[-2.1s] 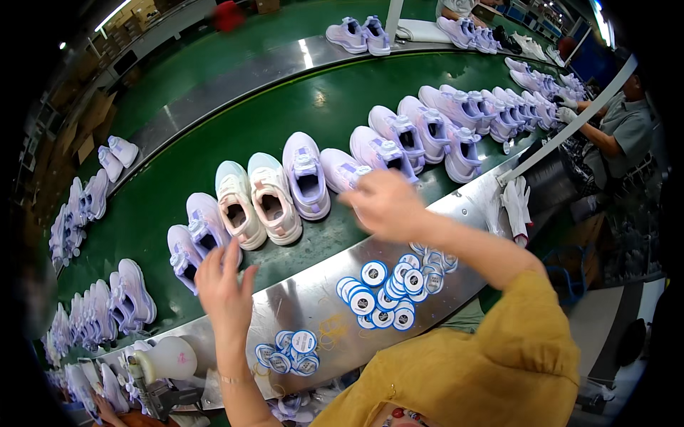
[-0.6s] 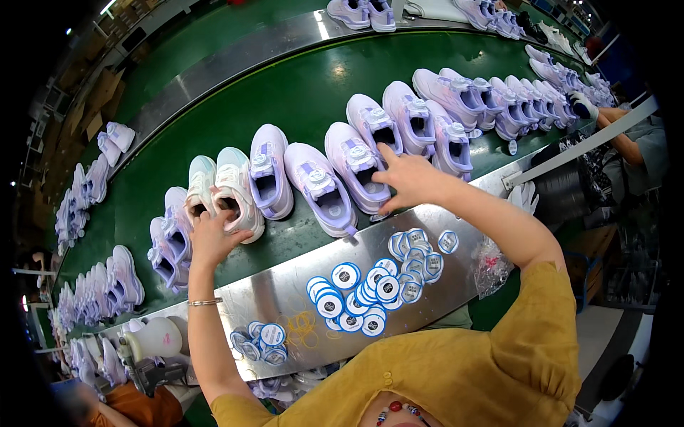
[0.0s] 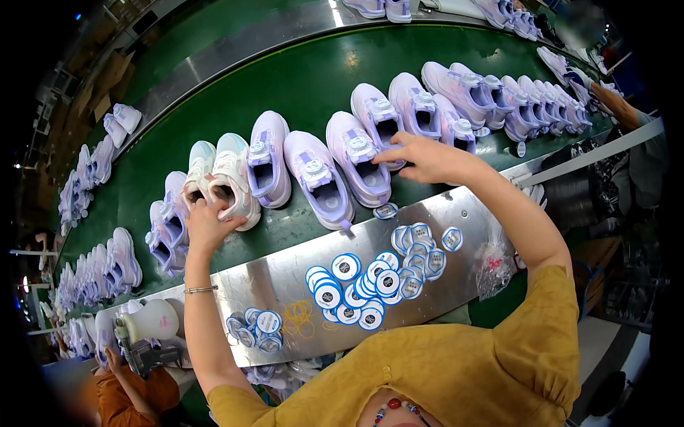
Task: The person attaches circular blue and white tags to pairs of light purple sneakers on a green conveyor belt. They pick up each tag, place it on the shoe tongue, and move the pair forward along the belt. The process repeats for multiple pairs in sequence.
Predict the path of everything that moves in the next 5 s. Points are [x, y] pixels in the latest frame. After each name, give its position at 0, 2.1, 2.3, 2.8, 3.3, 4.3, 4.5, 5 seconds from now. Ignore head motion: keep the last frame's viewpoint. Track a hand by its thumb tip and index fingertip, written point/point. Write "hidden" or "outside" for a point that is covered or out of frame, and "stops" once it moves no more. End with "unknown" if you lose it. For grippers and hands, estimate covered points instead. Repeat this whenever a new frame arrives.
pair of white and mint sneakers: [220, 184] [288, 164] [288, 160] [289, 141] [318, 138] [320, 150] [341, 132] [339, 128]
light purple sneaker: [358, 158] [391, 190] stops
light purple sneaker: [415, 107] [415, 107] [415, 107] [398, 105] [422, 94] [448, 93] stops
light purple sneaker: [454, 126] [461, 142] [468, 144] [442, 104] [468, 94] [461, 120] stops
pair of light purple sneakers: [462, 94] [462, 94] [462, 94] [462, 94] [462, 94] [382, 26] [252, 109] [261, 192]
left hand: [242, 221]/[226, 209] [309, 204]/[293, 196] [305, 198]/[288, 191] [307, 173]/[290, 171] [336, 172]/[319, 169] [368, 174]/[352, 169] [388, 168]/[374, 155] [378, 171]/[363, 169]
right hand: [404, 175]/[377, 161] [456, 164]/[457, 139] [464, 181]/[465, 148] [405, 128]/[416, 123] [437, 119]/[446, 117] [396, 50]/[411, 51] [270, 151]/[267, 142] [449, 83]/[448, 81]

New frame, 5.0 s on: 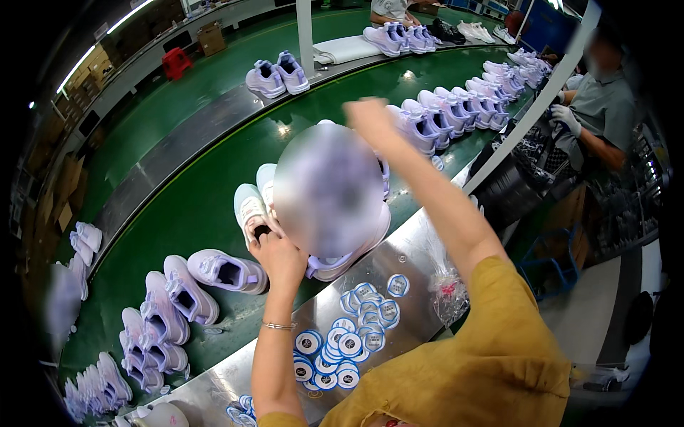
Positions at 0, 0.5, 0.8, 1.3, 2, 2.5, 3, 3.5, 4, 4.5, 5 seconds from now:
pair of white and mint sneakers: [260, 208] [300, 195] [298, 207] [298, 207] [298, 207] [298, 207] [290, 201] [315, 194] [357, 188] [341, 208] [341, 208]
light purple sneaker: [347, 254] [347, 254] [347, 254] [347, 254] [392, 213] [390, 135] [407, 136] stops
light purple sneaker: [340, 167] [340, 167] [340, 167] [340, 167] [340, 167] [340, 167] [334, 169] [354, 162] [389, 157] [393, 183] [393, 183]
light purple sneaker: [353, 141] [353, 141] [353, 141] [353, 141] [353, 141] [353, 141] [350, 135] [372, 137] [401, 134] hidden hidden
light purple sneaker: [323, 201] [323, 201] [323, 201] [323, 201] [422, 125] [420, 124] [425, 127] stops
pair of light purple sneakers: [211, 280] [211, 280] [202, 279] [184, 293] [172, 311] stops
pair of light purple sneakers: [419, 126] [394, 95] [219, 145] [233, 267] [223, 272] stops
left hand: [306, 239]/[291, 241] [345, 221]/[327, 216] [272, 264]/[252, 258] [213, 317]/[205, 303] [387, 226]/[377, 222] [407, 177]/[405, 153] [326, 242]/[307, 211] [358, 215]/[343, 211] [392, 217]/[377, 194] outside outside
right hand: [352, 129]/[351, 128] [390, 109]/[402, 107] [240, 189]/[250, 166] [258, 291]/[242, 269] [427, 141]/[420, 132] [431, 132]/[429, 125] [349, 193]/[331, 166] [377, 182]/[376, 173] [425, 164]/[415, 156] [360, 305]/[346, 308] outside

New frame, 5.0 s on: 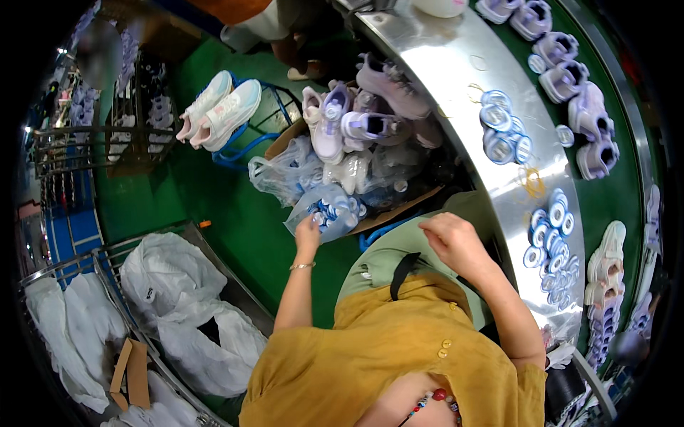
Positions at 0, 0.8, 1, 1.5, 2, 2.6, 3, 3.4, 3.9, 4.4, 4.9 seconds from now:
round blue and white tag: hidden hidden [322, 209] [480, 245] [550, 304] [549, 333] [570, 325] [576, 316] [574, 317] [577, 296] [586, 263]
left hand: [319, 221]/[318, 216] [328, 203]/[327, 202] [318, 209]/[320, 210] [476, 250]/[480, 241] [550, 308]/[550, 306] [540, 336]/[547, 337] [570, 328]/[570, 326] [579, 318]/[580, 314] [580, 314]/[582, 313] [580, 297]/[580, 293] [598, 258]/[595, 254]
right hand: [430, 232]/[426, 226] [419, 231]/[415, 226] [420, 231]/[417, 225] [487, 257]/[488, 254] [579, 326]/[580, 325] [591, 328]/[590, 327] [581, 369]/[582, 364] [573, 336]/[569, 337] [576, 325]/[573, 323] [577, 307]/[577, 298] [590, 282]/[589, 282]

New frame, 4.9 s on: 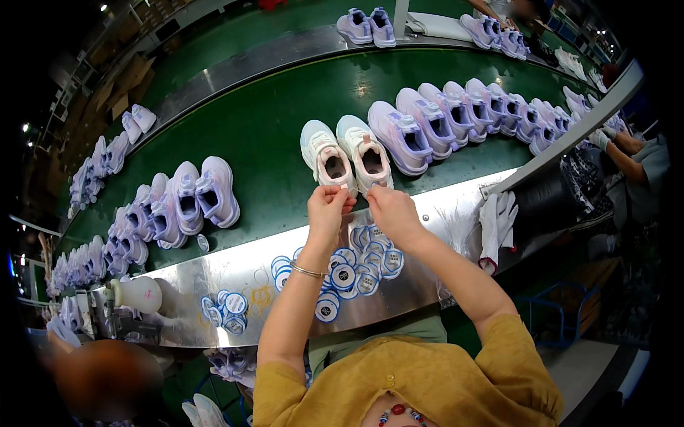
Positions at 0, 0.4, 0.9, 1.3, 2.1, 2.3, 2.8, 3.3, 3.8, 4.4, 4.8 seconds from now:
pair of white and mint sneakers: [345, 155] [345, 155] [345, 155] [345, 155] [345, 155] [345, 155] [345, 155] [345, 155] [347, 162] [267, 175] [267, 175]
left hand: [343, 188]/[343, 189] [341, 189]/[343, 192] [338, 189]/[339, 191] [336, 190]/[336, 191] [338, 184]/[341, 185] [330, 186]/[334, 181] [333, 195]/[329, 169] [336, 198]/[328, 172] [383, 195]/[371, 176] [352, 191]/[348, 172] [490, 263]/[495, 240]
right hand: [372, 200]/[373, 199] [366, 199]/[368, 198] [356, 191]/[356, 191] [350, 195]/[350, 193] [350, 180]/[347, 180] [343, 177]/[341, 178] [337, 186]/[335, 187] [341, 193]/[343, 192] [405, 150]/[400, 149] [476, 209]/[477, 199] [490, 194]/[489, 187]

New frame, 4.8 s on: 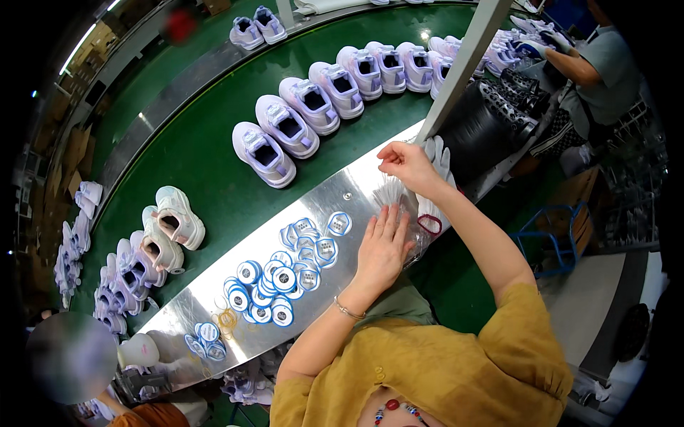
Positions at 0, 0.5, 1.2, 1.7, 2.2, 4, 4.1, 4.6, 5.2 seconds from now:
round blue and silver tag: [339, 223] [339, 223] [350, 212] [338, 207] [314, 255] hidden hidden hidden hidden
round blue and white tag: hidden hidden hidden hidden hidden [272, 275] [273, 271] [269, 275] [283, 255]
left hand: [405, 240]/[402, 214] [372, 248]/[366, 234] [355, 221]/[346, 211] [345, 207]/[337, 205] [314, 252]/[318, 247] [289, 284]/[279, 282] [272, 274]/[259, 276] [266, 272]/[266, 277] [282, 257]/[282, 262]
right hand: [383, 163]/[380, 156] [396, 199]/[395, 195] [388, 202]/[383, 204] [379, 214]/[377, 213] [332, 235]/[334, 236] [323, 283]/[326, 285] [319, 282]/[324, 284] [319, 276]/[324, 277] [315, 250]/[322, 253]

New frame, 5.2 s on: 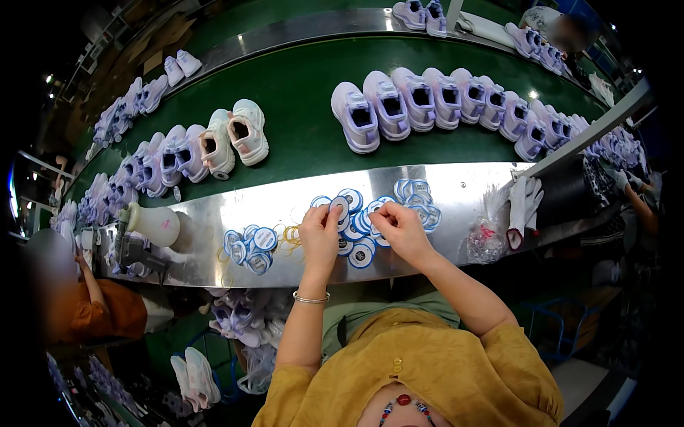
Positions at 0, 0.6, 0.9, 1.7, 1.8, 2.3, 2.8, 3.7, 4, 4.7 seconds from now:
round blue and white tag: [339, 208] [340, 215] [344, 215] [363, 199] [365, 197] [369, 169] [372, 145] [381, 142] hidden hidden
left hand: [337, 209]/[332, 215] [334, 207]/[336, 208] [336, 209]/[344, 210] [361, 189]/[361, 185] [366, 178]/[366, 175] [365, 139]/[367, 142] [356, 135]/[358, 134] [362, 134]/[365, 129] [369, 137]/[369, 123] [373, 140]/[365, 122]
right hand: [373, 217]/[377, 223] [367, 216]/[373, 221] [363, 215]/[368, 220] [372, 192]/[371, 189] [371, 187]/[370, 187] [397, 149]/[398, 146] [391, 136]/[386, 129] [382, 124]/[380, 126] [377, 129]/[375, 129] [376, 134]/[379, 136]

